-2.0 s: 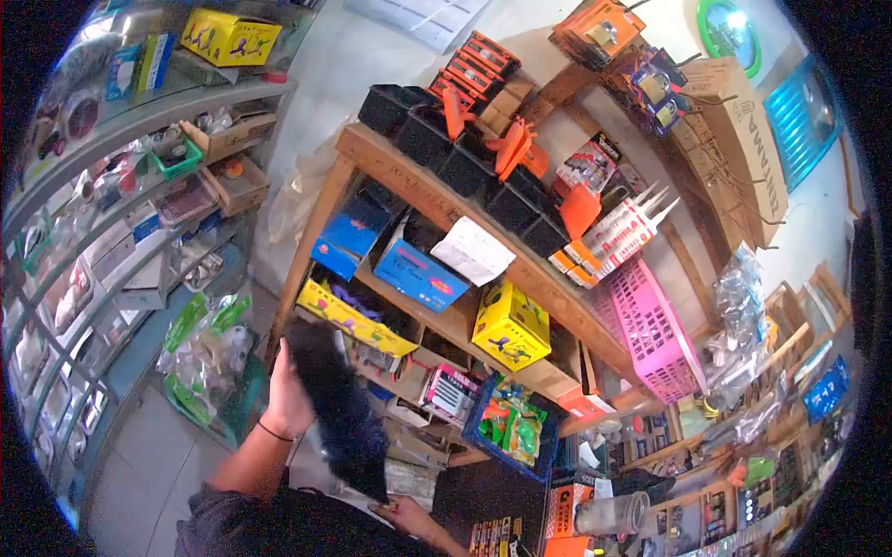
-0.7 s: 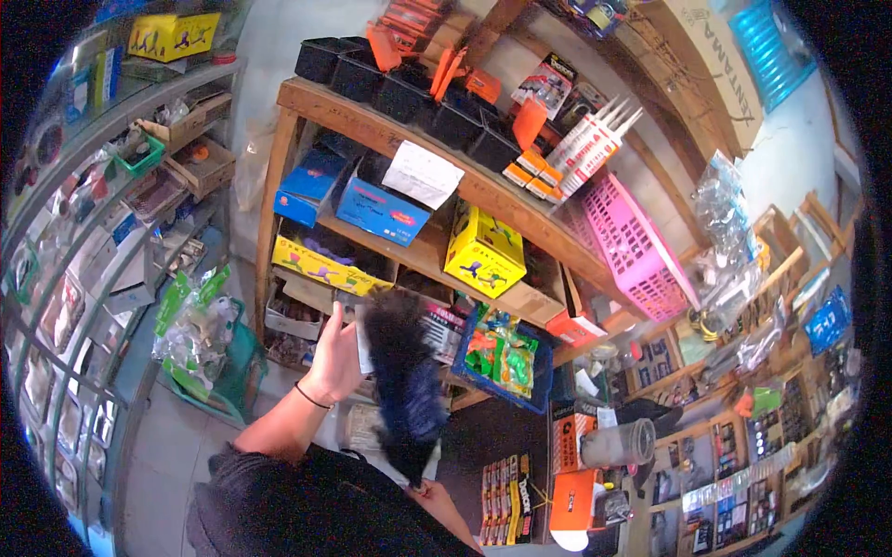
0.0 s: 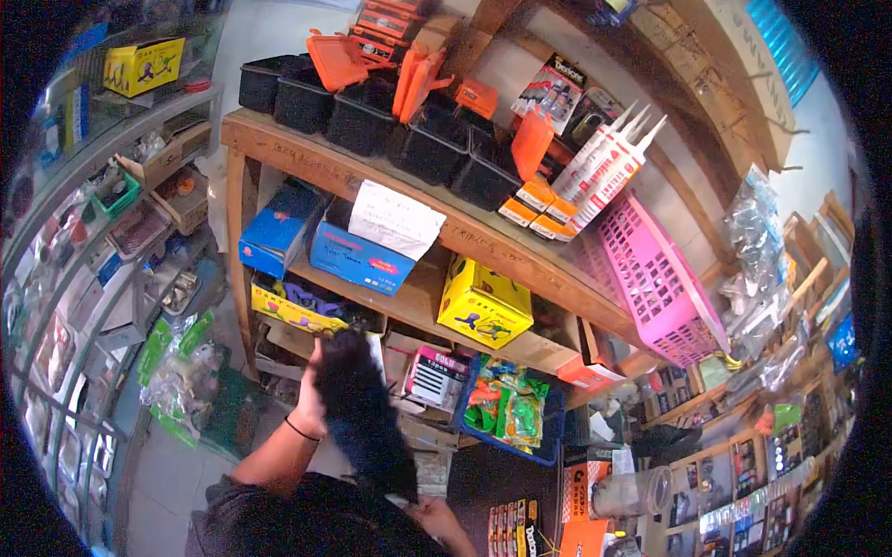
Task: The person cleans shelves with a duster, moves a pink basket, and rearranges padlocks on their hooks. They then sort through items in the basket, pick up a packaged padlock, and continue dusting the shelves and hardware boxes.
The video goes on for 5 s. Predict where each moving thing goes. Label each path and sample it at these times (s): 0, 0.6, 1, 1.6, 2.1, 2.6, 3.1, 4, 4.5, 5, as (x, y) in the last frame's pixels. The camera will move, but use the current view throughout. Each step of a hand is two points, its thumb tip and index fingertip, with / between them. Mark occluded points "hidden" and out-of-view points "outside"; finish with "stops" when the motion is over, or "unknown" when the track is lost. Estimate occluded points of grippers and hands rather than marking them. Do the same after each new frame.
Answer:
black feather duster with pink handle: (367, 418) (394, 439) (467, 427) (449, 414) (416, 402) (420, 400) (405, 421) (441, 416) (420, 420) (414, 424)
brass padlock in blue card pack: (374, 355) (443, 395) (493, 420) (453, 399) (449, 390) (445, 383) (442, 375) (437, 404) hidden hidden
left hand: (316, 338)/(367, 338) (392, 420)/(428, 398) (475, 397)/(508, 386) (436, 366)/(474, 362) (382, 342)/(421, 344) (386, 345)/(424, 345) (389, 357)/(426, 352) (411, 372)/(458, 371) (405, 373)/(440, 366) (406, 369)/(453, 367)
right hand: (399, 511)/(401, 505) (451, 506)/(446, 500) (483, 504)/(478, 501) (464, 500)/(461, 504) (442, 490)/(437, 488) (448, 488)/(442, 483) (451, 493)/(448, 492) (452, 505)/(449, 505) (444, 505)/(440, 500) (445, 505)/(441, 497)

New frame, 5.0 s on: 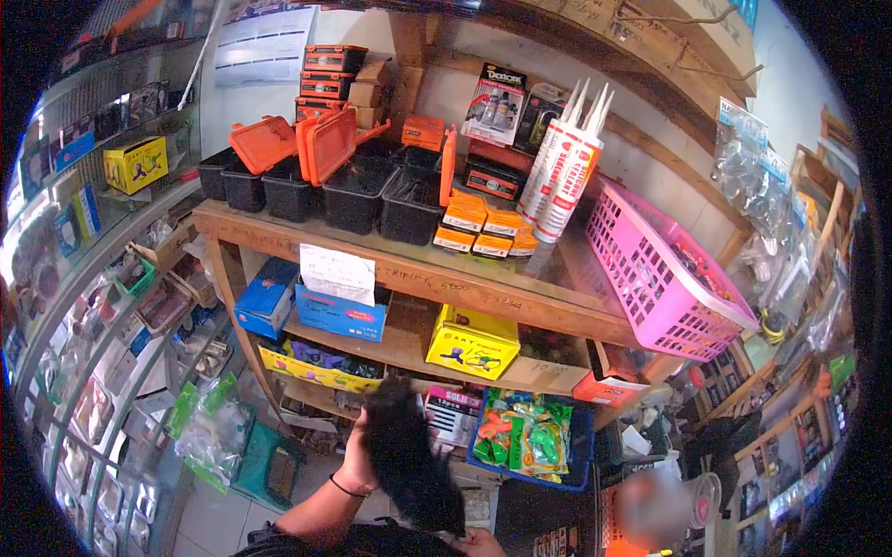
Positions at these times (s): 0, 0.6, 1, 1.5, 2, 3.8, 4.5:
black feather duster with pink handle: (413, 462) (446, 445) (419, 461) (438, 482) (432, 482) (446, 450) (443, 459)
brass padlock in blue card pack: hidden (401, 432) (436, 421) (476, 457) (466, 447) (433, 391) (448, 409)
left hand: (359, 409)/(409, 404) (367, 404)/(413, 394) (376, 406)/(422, 397) (418, 447)/(472, 433) (408, 435)/(450, 419) (397, 381)/(451, 375) (405, 392)/(454, 389)
right hand: (448, 541)/(446, 533) (450, 539)/(454, 536) (463, 541)/(466, 540) (491, 552)/(495, 548) (483, 551)/(490, 550) (486, 523)/(500, 528) (493, 527)/(496, 525)

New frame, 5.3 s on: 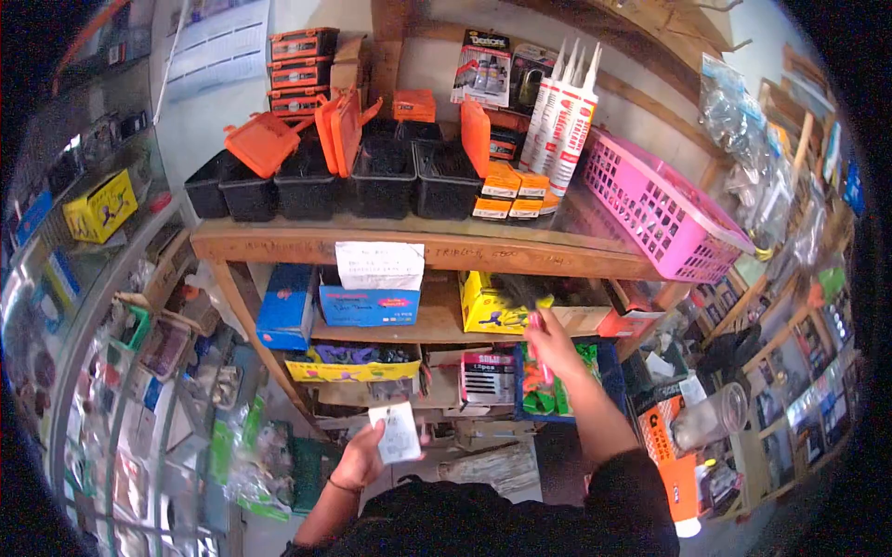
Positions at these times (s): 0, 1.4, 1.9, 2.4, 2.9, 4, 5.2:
brass padlock in blue card pack: (396, 432) (644, 200) (710, 96) outside outside outside outside
left hand: (380, 420)/(407, 409) (685, 239)/(641, 187) (701, 143)/(698, 111) (602, 16)/outside (454, 5)/outside (449, 272)/(476, 207) (492, 403)/(531, 330)
right hand: (529, 334)/(530, 323) (719, 315)/(748, 247) (728, 174)/(757, 128) (635, 17)/outside unknown

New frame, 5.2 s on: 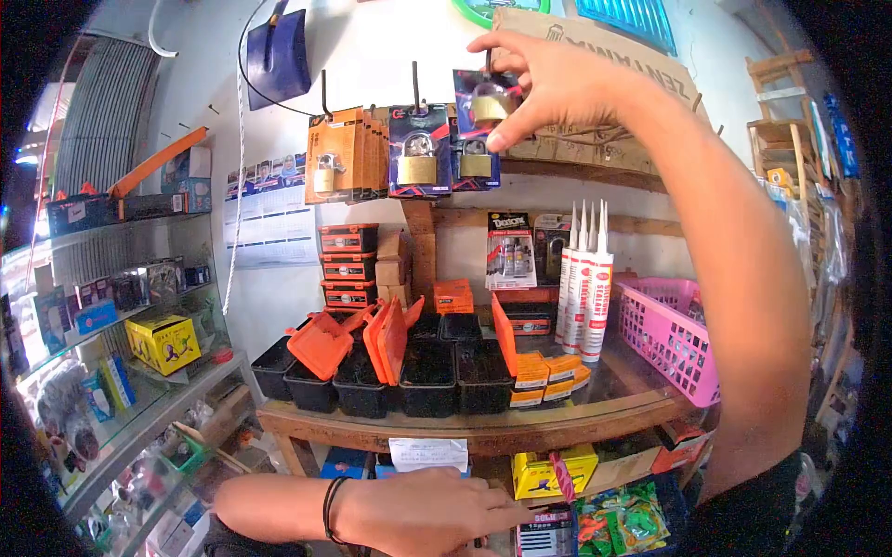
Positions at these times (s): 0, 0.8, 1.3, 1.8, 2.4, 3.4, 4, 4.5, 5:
brass padlock in blue card pack: (488, 102) (476, 155) stops
brass padlock in dark blue card pack: hidden hidden hidden hidden hidden (730, 311) (727, 329) (719, 331) (719, 285)
left hand: outside/(535, 514) outside/(557, 518) outside outside outside (585, 531)/(579, 538) (714, 338)/(720, 336) (713, 343)/(714, 339) (703, 279)/(699, 278)
right hand: (497, 147)/(475, 48) (506, 209)/(499, 152) (640, 547)/(637, 540) unknown

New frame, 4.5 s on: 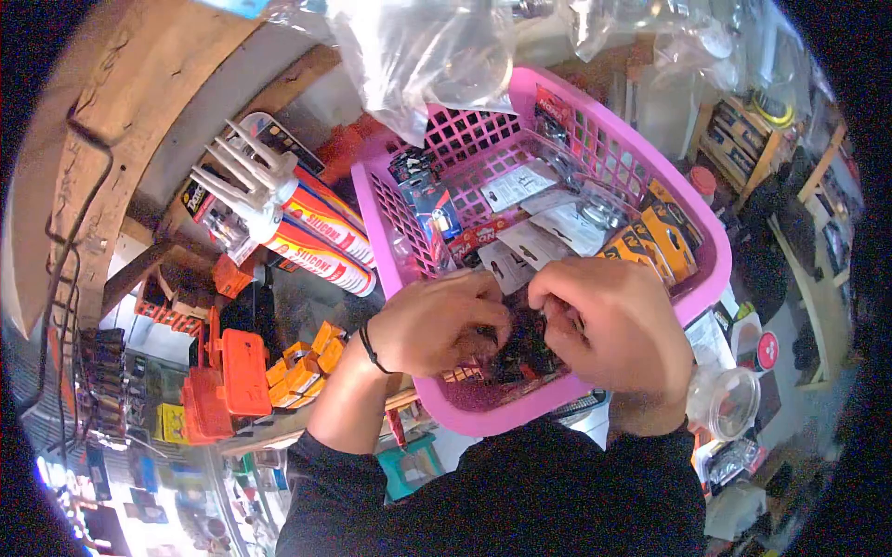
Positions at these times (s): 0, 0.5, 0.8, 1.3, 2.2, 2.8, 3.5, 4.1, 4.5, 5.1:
black feather duster with pink handle: (396, 426) (396, 426) (396, 426) (396, 426) (389, 418) (446, 420) (430, 402) (375, 359) (397, 363) (413, 356)
brass padlock in dark blue card pack: (491, 345) (446, 301) (342, 422) (367, 495) (306, 496) (315, 471) (348, 355) (346, 320) (345, 295) (323, 316)
left hand: (487, 350)/(495, 337) (400, 283)/(399, 267) (317, 375)/(317, 357) (338, 448)/(405, 480) (281, 477)/(303, 471) (275, 449)/(319, 438) (300, 330)/(357, 321) (242, 310)/(291, 278) (303, 279)/(350, 262) (294, 302)/(335, 290)
right hand: (555, 315)/(555, 299) (555, 288)/(559, 279) (551, 281)/(565, 276) (555, 440)/(562, 447) (383, 419)/(390, 424) (510, 441)/(520, 428) (526, 451)/(536, 443) (469, 457)/(478, 439) (466, 447)/(485, 444) (488, 427)/(509, 438)

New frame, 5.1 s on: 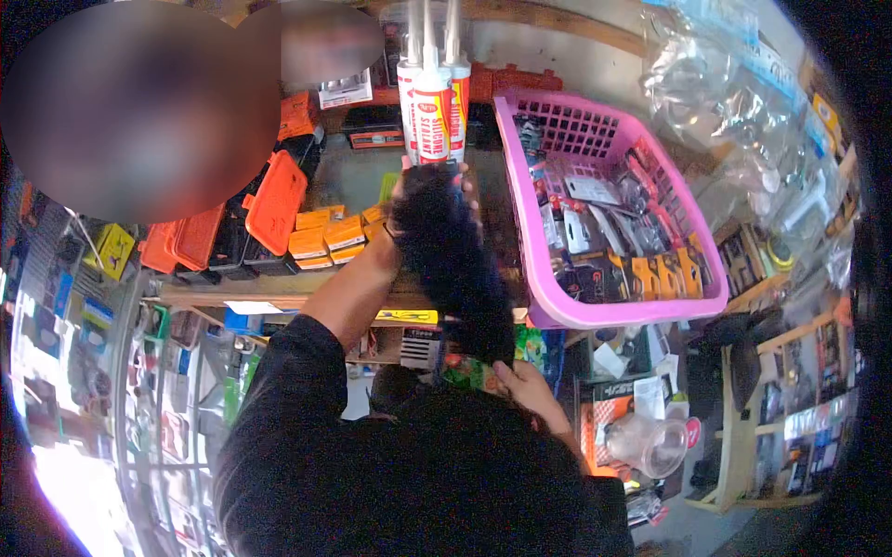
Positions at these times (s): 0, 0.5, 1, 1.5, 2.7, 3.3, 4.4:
black feather duster with pink handle: (453, 272) (464, 267) (487, 262) (465, 262) (484, 251) stops
right hand: (494, 365)/(501, 385) (493, 363)/(500, 384) (508, 353)/(512, 379) (505, 351)/(506, 374) (512, 346)/(504, 369) (511, 351)/(506, 373) (509, 353)/(506, 376)

